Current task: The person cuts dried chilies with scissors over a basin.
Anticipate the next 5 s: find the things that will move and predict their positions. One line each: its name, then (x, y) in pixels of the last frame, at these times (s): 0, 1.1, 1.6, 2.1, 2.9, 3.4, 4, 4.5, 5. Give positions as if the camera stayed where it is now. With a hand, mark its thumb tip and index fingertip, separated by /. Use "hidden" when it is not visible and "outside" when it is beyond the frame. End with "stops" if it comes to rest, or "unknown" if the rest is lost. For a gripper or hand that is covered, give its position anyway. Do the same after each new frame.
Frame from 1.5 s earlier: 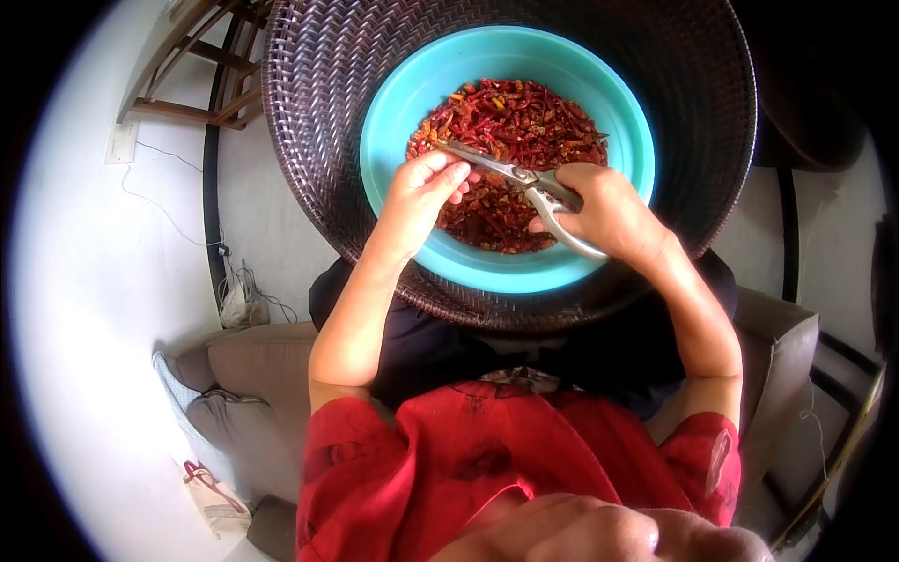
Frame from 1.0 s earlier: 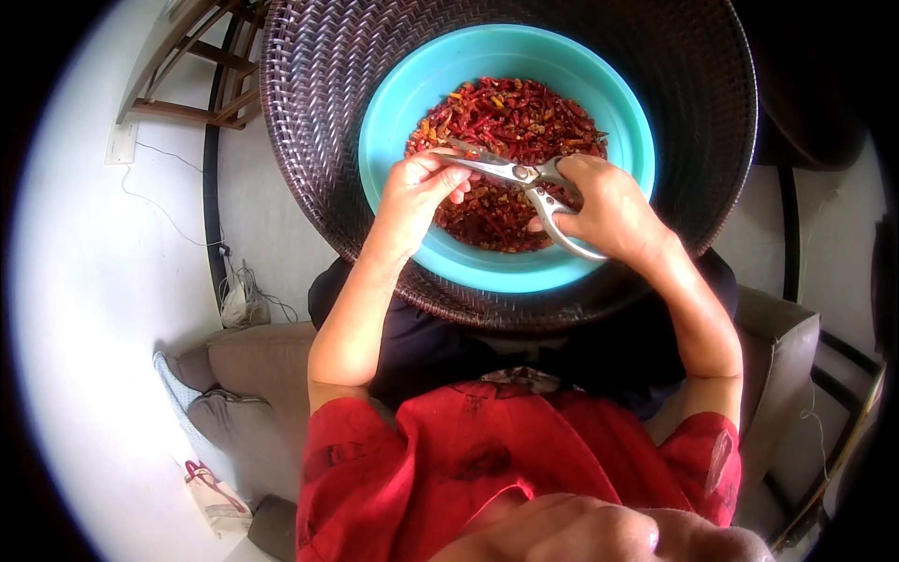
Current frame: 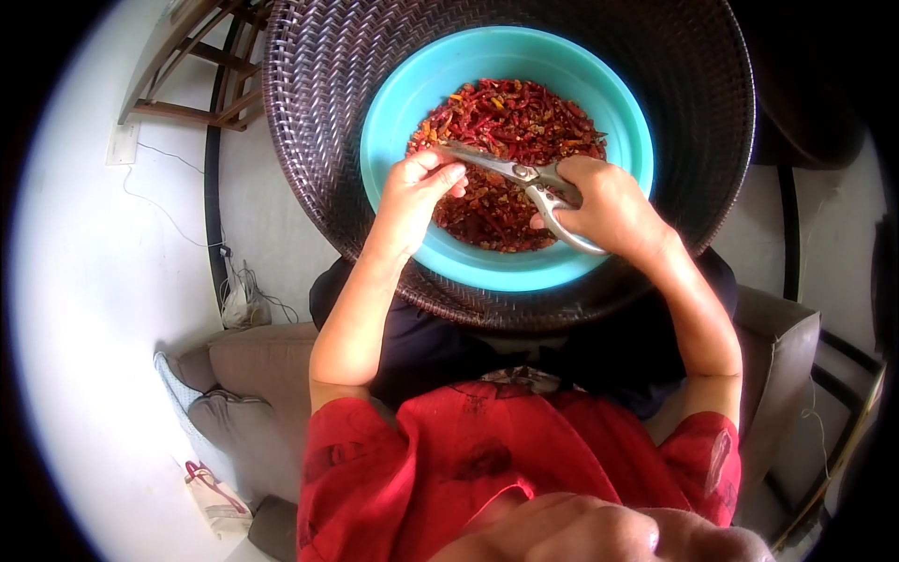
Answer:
metal scissors: (525, 173) (526, 171) (522, 173) (523, 176) (573, 136) (610, 104) (671, 100) (575, 131) (533, 155)
handful of dried chilies: hidden hidden hidden hidden hidden hidden (527, 173) (469, 154) (454, 138)
left hand: (461, 168)/(468, 160) (458, 165)/(464, 154) (460, 165)/(465, 161) (463, 166)/(467, 159) (450, 163)/(455, 154) (444, 164)/(448, 150) (518, 178)/(521, 162) (459, 144)/(485, 141) (456, 147)/(470, 143)
right hand: (541, 221)/(566, 192) (543, 214)/(565, 178) (540, 220)/(561, 190) (539, 223)/(559, 193) (565, 166)/(584, 162) (613, 164)/(602, 162) (663, 144)/(639, 139) (573, 167)/(571, 159) (536, 202)/(555, 174)

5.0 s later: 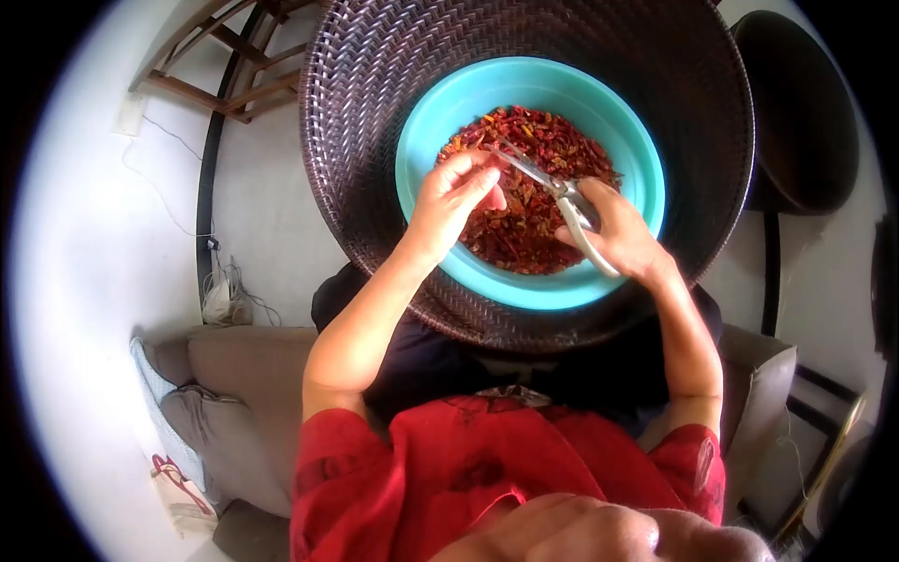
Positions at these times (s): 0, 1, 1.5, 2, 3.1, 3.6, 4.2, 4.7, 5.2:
metal scissors: (559, 188) (549, 197) (546, 197) (554, 194) (551, 198) stops
left hand: (495, 171)/(506, 169) (498, 180)/(508, 180) (495, 179)/(500, 186) (487, 179)/(494, 174) (492, 180)/(501, 176) (489, 179)/(496, 176) (485, 181)/(489, 178) (490, 181)/(496, 174) (491, 183)/(498, 177)
right hand: (559, 232)/(576, 207) (554, 245)/(576, 220) (552, 241)/(577, 221) (557, 240)/(581, 222) (556, 247)/(580, 224) (554, 242)/(573, 218) (559, 245)/(582, 228) (552, 246)/(577, 231) (552, 245)/(576, 234)

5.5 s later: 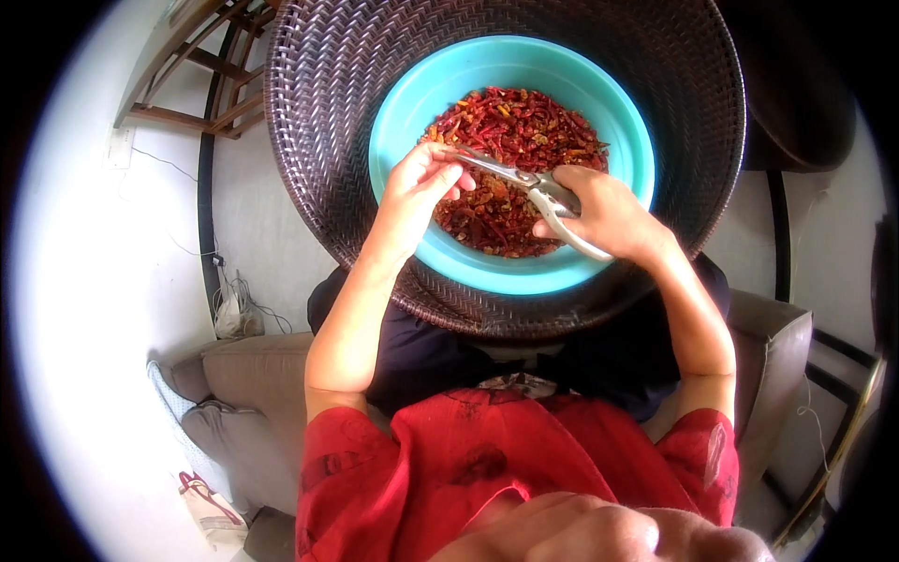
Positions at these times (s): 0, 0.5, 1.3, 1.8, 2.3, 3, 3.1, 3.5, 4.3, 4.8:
right hand: (538, 229)/(565, 206) (530, 230)/(559, 211) (524, 226)/(550, 198) (524, 224)/(553, 189) (529, 222)/(559, 205) (526, 222)/(557, 199) (526, 222)/(557, 204) (533, 223)/(563, 202) (539, 223)/(567, 211) (529, 222)/(557, 211)

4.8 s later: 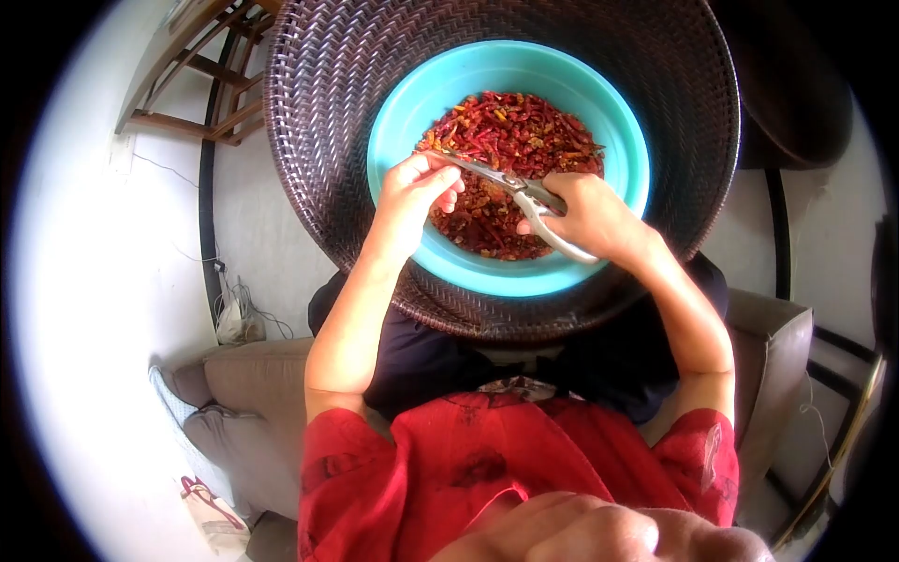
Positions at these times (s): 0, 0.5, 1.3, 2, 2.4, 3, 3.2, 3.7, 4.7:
metal scissors: (513, 184) (515, 180) (517, 184) (516, 180) (512, 180) (577, 158) (659, 93) (710, 99) (563, 140)
handful of dried chilies: hidden hidden hidden hidden hidden hidden hidden (580, 162) (497, 158)
left hand: (454, 169)/(460, 169) (451, 164)/(460, 165) (457, 166)/(460, 166) (459, 169)/(461, 171) (457, 166)/(462, 165) (479, 169)/(480, 177) (533, 164)/(532, 158) (579, 179)/(588, 161) (485, 132)/(509, 132)
right hand: (524, 224)/(552, 213) (524, 229)/(554, 201) (523, 225)/(553, 220) (520, 222)/(552, 210) (516, 227)/(547, 204) (581, 176)/(605, 177) (659, 137)/(649, 138) (703, 170)/(678, 136) (573, 199)/(559, 167)

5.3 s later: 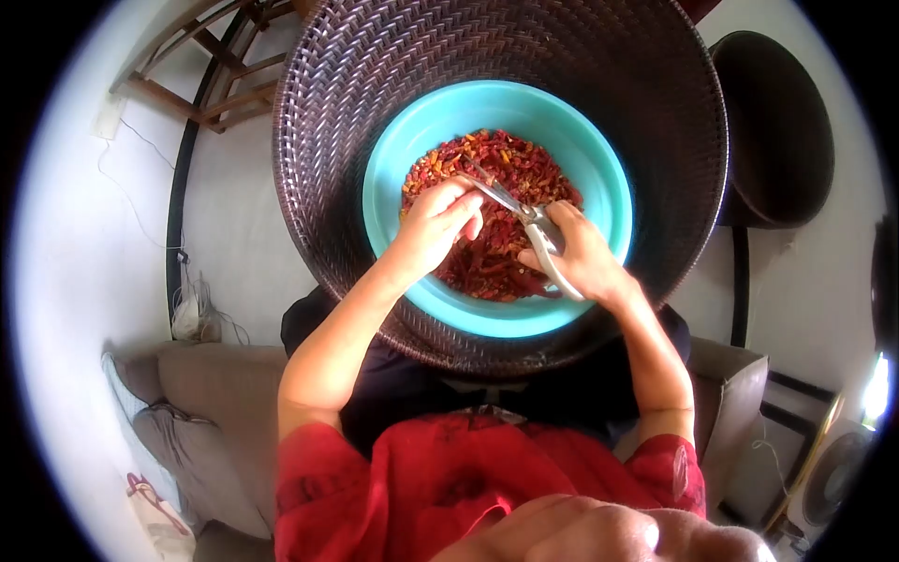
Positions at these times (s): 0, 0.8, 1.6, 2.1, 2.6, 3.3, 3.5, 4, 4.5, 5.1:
metal scissors: (525, 212) (525, 223) (518, 221) (520, 227) (518, 226) (517, 225) (518, 228) (519, 231) (519, 221) (521, 221)
handful of dried chilies: (475, 192) (472, 199) (474, 205) (474, 206) (471, 205) (479, 217) (480, 217) (472, 212) (471, 203) (468, 201)
left hand: (477, 197)/(489, 196) (476, 197)/(482, 209) (471, 203)/(478, 214) (472, 207)/(479, 217) (471, 203)/(477, 213) (475, 216)/(479, 227) (474, 217)/(479, 227) (470, 215)/(469, 224) (470, 205)/(474, 211) (466, 204)/(476, 202)
right hand: (523, 254)/(544, 230) (522, 268)/(546, 240) (520, 263)/(546, 248) (520, 269)/(548, 253) (519, 268)/(547, 253) (519, 264)/(547, 250) (521, 262)/(550, 249) (521, 266)/(549, 260) (518, 266)/(545, 240) (525, 265)/(552, 242)

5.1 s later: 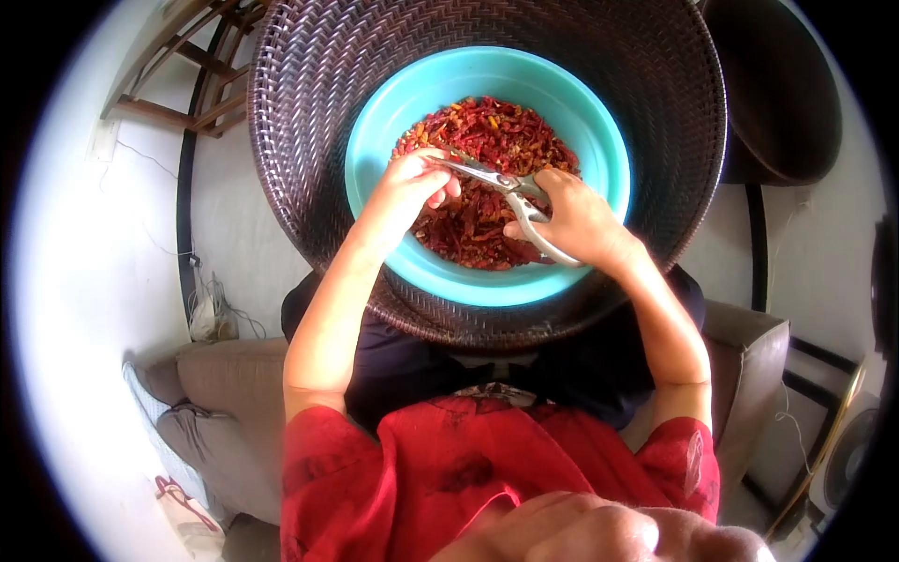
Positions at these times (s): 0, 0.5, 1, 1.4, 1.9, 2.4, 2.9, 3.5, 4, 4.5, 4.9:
metal scissors: (507, 183) (507, 190) (511, 185) (515, 185) (600, 117) (602, 126) (549, 161) (514, 175) stops
handful of dried chilies: hidden hidden hidden hidden hidden (484, 163) (477, 158) (453, 155) (452, 162) (447, 160) (458, 159)
left hand: (446, 170)/(457, 167) (453, 175)/(459, 182) (449, 178)/(457, 182) (450, 170)/(457, 173) (525, 190)/(522, 174) (484, 172)/(478, 175) (470, 160)/(478, 154) (459, 162)/(466, 164) (451, 161)/(459, 164) (446, 162)/(455, 160) (452, 168)/(463, 164)
right hand: (514, 228)/(544, 202) (513, 233)/(541, 208) (513, 233)/(542, 200) (521, 227)/(545, 209) (594, 177)/(594, 154) (596, 180)/(601, 157) (545, 206)/(563, 179) (518, 217)/(544, 199) (513, 219)/(543, 192) (515, 222)/(547, 207) (512, 222)/(545, 194)

